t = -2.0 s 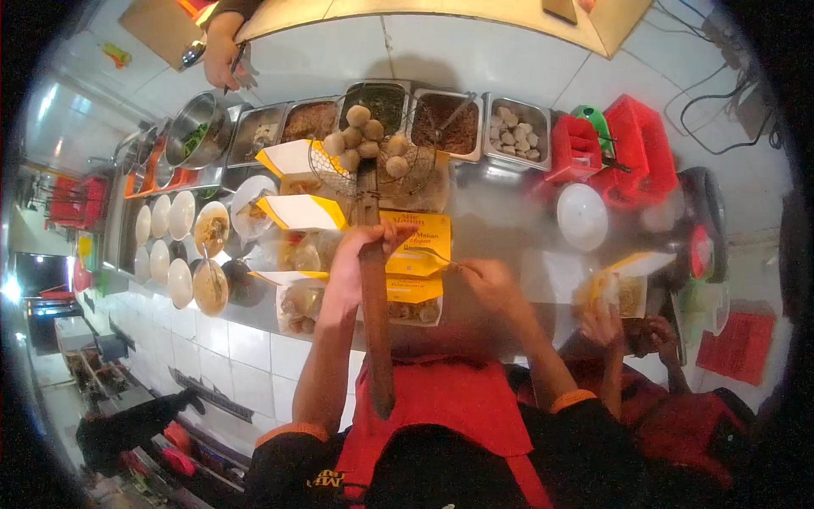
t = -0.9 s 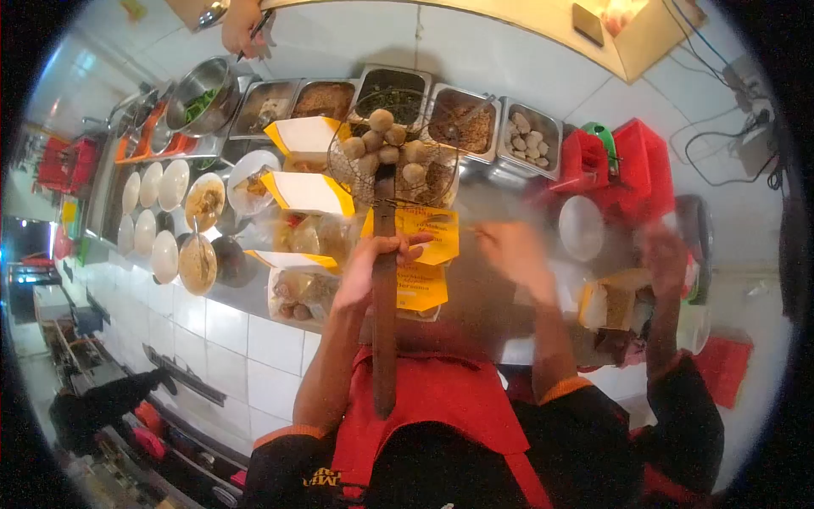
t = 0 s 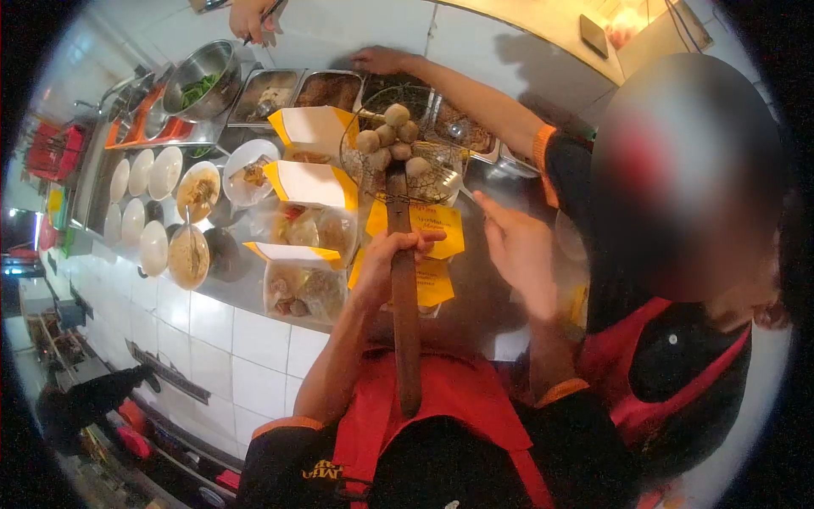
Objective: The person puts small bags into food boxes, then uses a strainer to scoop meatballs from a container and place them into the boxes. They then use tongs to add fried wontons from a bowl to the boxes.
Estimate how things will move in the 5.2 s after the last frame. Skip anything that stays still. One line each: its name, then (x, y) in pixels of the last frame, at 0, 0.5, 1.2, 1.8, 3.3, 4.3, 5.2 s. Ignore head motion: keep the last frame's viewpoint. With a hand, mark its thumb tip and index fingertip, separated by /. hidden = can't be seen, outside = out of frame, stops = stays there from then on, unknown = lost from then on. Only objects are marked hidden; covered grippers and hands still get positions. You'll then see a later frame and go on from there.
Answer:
wire strainer with wooden handle: (397, 193) (406, 192) (391, 195) (365, 208) (194, 183) (182, 178) (183, 164)
pile of meatballs: (390, 137) (396, 134) (382, 141) (352, 152) (199, 132) (187, 131) (192, 117)
metal fork: (463, 191) (466, 188) (462, 172) (467, 184) (314, 266) (274, 214) hidden
left hand: (413, 234)/(424, 244) (426, 228)/(433, 242) (410, 233)/(417, 248) (381, 240)/(391, 258) (184, 227)/(189, 239) (177, 208)/(180, 224) (171, 207)/(178, 216)
right hand: (492, 219)/(480, 193) (493, 210)/(483, 183) (462, 185)/(467, 155) (481, 207)/(476, 184) (318, 272)/(341, 271) (287, 232)/(294, 220) (257, 243)/(280, 241)

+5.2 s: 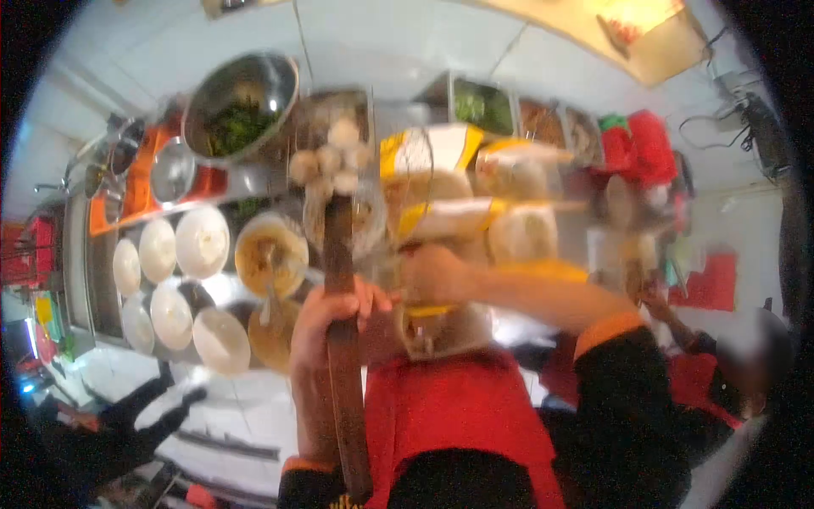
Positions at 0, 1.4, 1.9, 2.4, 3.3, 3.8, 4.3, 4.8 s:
wire strainer with wooden handle: (338, 233) (327, 196) (325, 195) (340, 214) (404, 268) (433, 301) (460, 300) (447, 302)
pile of meatballs: (331, 158) (319, 141) (317, 140) (336, 151) (414, 196) (434, 227) (454, 228) (443, 223)
metal fork: hidden (467, 170) (450, 190) (482, 163) (597, 289) (580, 238) (540, 204) (580, 232)
yellow and white food box: (524, 234) (524, 234) (524, 234) (524, 234) (524, 234) (526, 238) (503, 233) (525, 239)
left hand: (352, 303)/(363, 310) (336, 256)/(347, 269) (332, 255)/(345, 269) (343, 279)/(349, 288) (385, 349)/(386, 353) (430, 377)/(425, 386) (464, 377)/(465, 384) (448, 374)/(452, 381)
right hand: (402, 296)/(421, 285) (482, 183)/(477, 167) (474, 211)/(471, 205) (516, 202)/(513, 176) (602, 305)/(599, 289) (592, 237)/(584, 224) (554, 216)/(541, 199) (588, 245)/(582, 226)

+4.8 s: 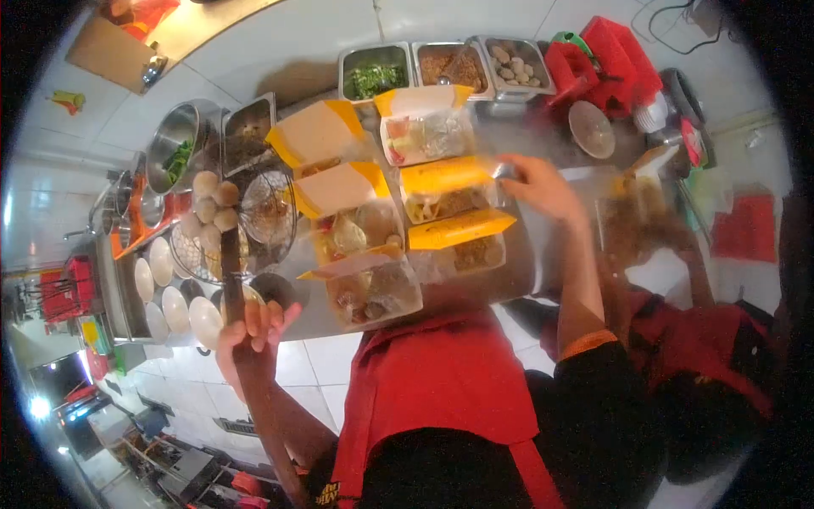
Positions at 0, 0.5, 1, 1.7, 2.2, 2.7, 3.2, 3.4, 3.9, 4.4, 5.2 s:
wire strainer with wooden handle: (232, 265) (207, 267) (203, 276) (229, 294) (253, 308) (238, 329) (326, 424) (399, 459) (412, 482) outside (741, 382)
pile of meatballs: (210, 209) (190, 233) (187, 245) (206, 267) (235, 276) (222, 300) (328, 428) (421, 472) outside outside (734, 348)
metal fork: (499, 172) (414, 308) (407, 318) (425, 313) (296, 285) (423, 381) (498, 417) (488, 457) (591, 427) (639, 419) (709, 395)
single meatball: (373, 310) (373, 310) (373, 310) (372, 314) (283, 295) (250, 308) hidden hidden hidden hidden hidden
left hand: (237, 322)/(248, 330) (203, 332)/(214, 339) (195, 339)/(203, 345) (217, 353)/(227, 358) (240, 360)/(251, 367) (232, 377)/(241, 387) (325, 469)/(332, 471) (386, 501)/(388, 501) outside outside (721, 377)/(719, 376)
right hand: (510, 186)/(504, 164) (422, 317)/(412, 288) (418, 330)/(424, 311) (374, 316)/(388, 310) (283, 318)/(319, 286) (422, 393)/(439, 382) (491, 419)/(492, 418) (483, 456)/(481, 457) (588, 430)/(590, 426) (551, 465)/(549, 465) (710, 401)/(700, 399)

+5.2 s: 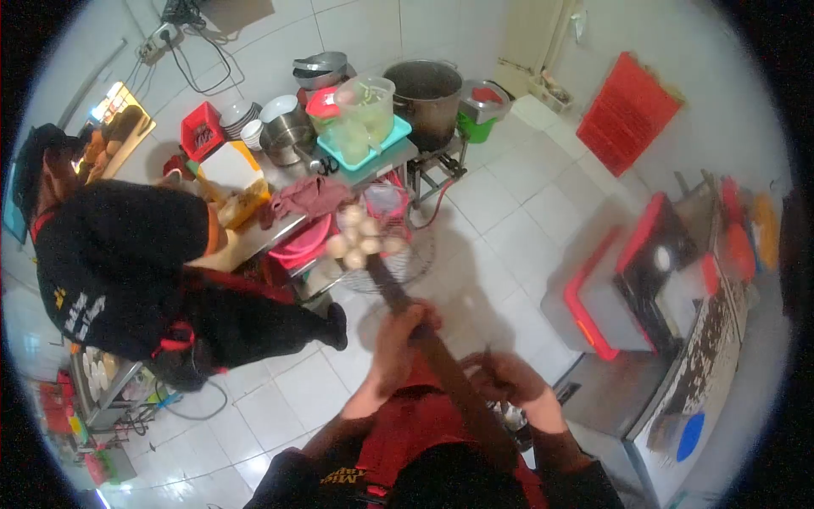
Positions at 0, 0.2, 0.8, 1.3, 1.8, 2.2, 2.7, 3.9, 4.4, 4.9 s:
wire strainer with wooden handle: (387, 282) (436, 214) (472, 101) (443, 88) (425, 41) (366, 69) (358, 97) (358, 88) stops
pile of meatballs: (355, 238) (415, 174) (455, 75) (426, 79) hidden hidden hidden hidden hidden hidden
metal fork: (485, 359) hidden hidden hidden hidden hidden hidden (191, 287) (131, 312) (153, 277)
left hand: (411, 308)/(423, 310) (463, 236)/(472, 245) (371, 257)/(375, 266) (452, 346)/(454, 351) (438, 330)/(441, 329) (459, 366)/(459, 361) (486, 390)/(485, 386) (365, 420)/(369, 416) (311, 437)/(317, 433) (144, 333)/(140, 329)
right hand: (489, 370)/(459, 375) (497, 296)/(476, 292) (491, 119)/(485, 120) (451, 94)/(453, 95) (448, 66)/(444, 64) (387, 92)/(378, 93) (365, 125)/(365, 132) (193, 291)/(198, 288) (135, 308)/(133, 305) (153, 282)/(155, 274)

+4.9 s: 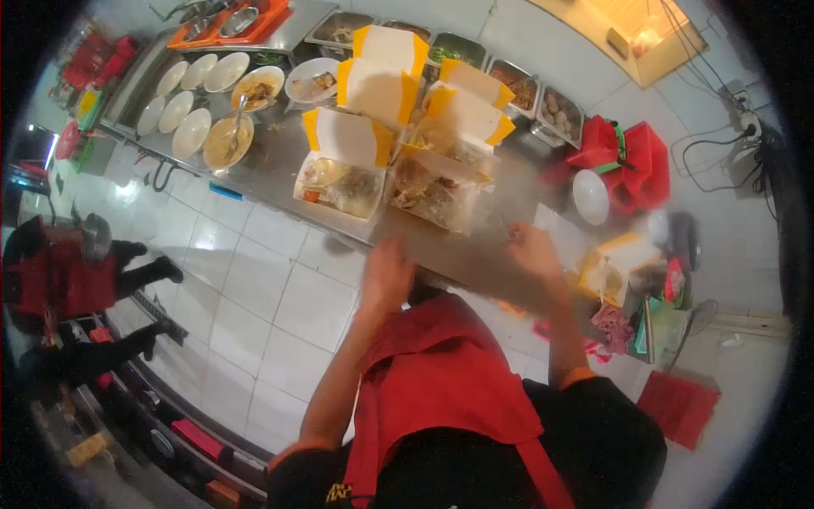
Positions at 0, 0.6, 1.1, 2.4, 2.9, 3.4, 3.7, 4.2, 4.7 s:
metal fork: (509, 230) (528, 221) (534, 220) (521, 164) hidden hidden hidden hidden hidden
left hand: (408, 258)/(399, 234) (331, 180)/(315, 171) (333, 125)/(323, 116) (414, 86)/(424, 80) (318, 217)/(320, 216) (392, 296)/(389, 300) (434, 289)/(431, 291) (462, 272)/(465, 273) (404, 319)/(403, 314)
right hand: (508, 240)/(513, 230) (521, 220)/(522, 215) (532, 219)/(533, 214) (518, 185)/(520, 168) (545, 231)/(555, 230) (520, 274)/(532, 270) (415, 347)/(424, 339) (382, 401)/(390, 395) (393, 396)/(398, 390)

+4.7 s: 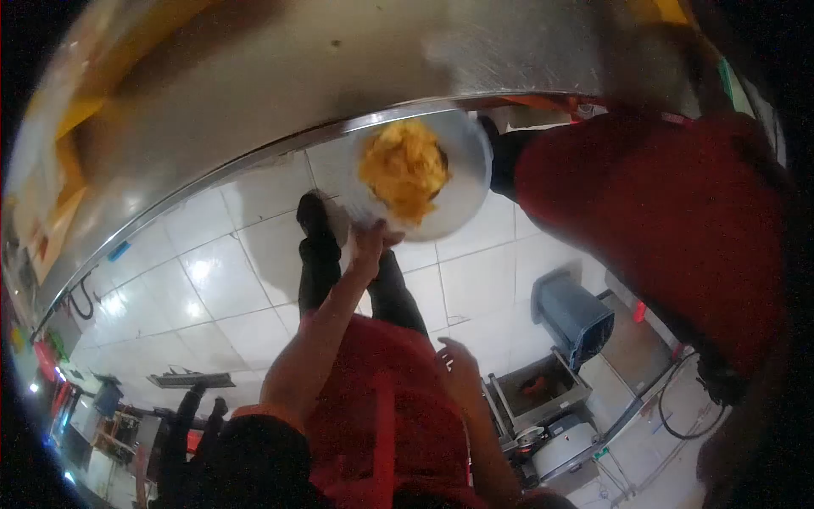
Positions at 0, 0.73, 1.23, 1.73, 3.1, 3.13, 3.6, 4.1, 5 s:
clear plastic bowl of fried wontons: (411, 172) (255, 406) (166, 452) (140, 396) (137, 385) (138, 382) (141, 392) (240, 471) outside
fried wonton: hidden hidden (196, 419) (140, 325) outside outside outside hidden hidden
left hand: (383, 219)/(377, 210) (243, 457)/(226, 431) (184, 482)/(176, 463) (165, 461)/(156, 435) (180, 443)/(179, 436) (178, 439)/(179, 435) (193, 440)/(199, 437) (281, 483)/(280, 476) outside
right hand: (441, 352)/(443, 335) (240, 425)/(249, 411) (184, 467)/(187, 453) (113, 463)/(102, 439) (437, 285)/(435, 285) (434, 281)/(432, 282) unknown

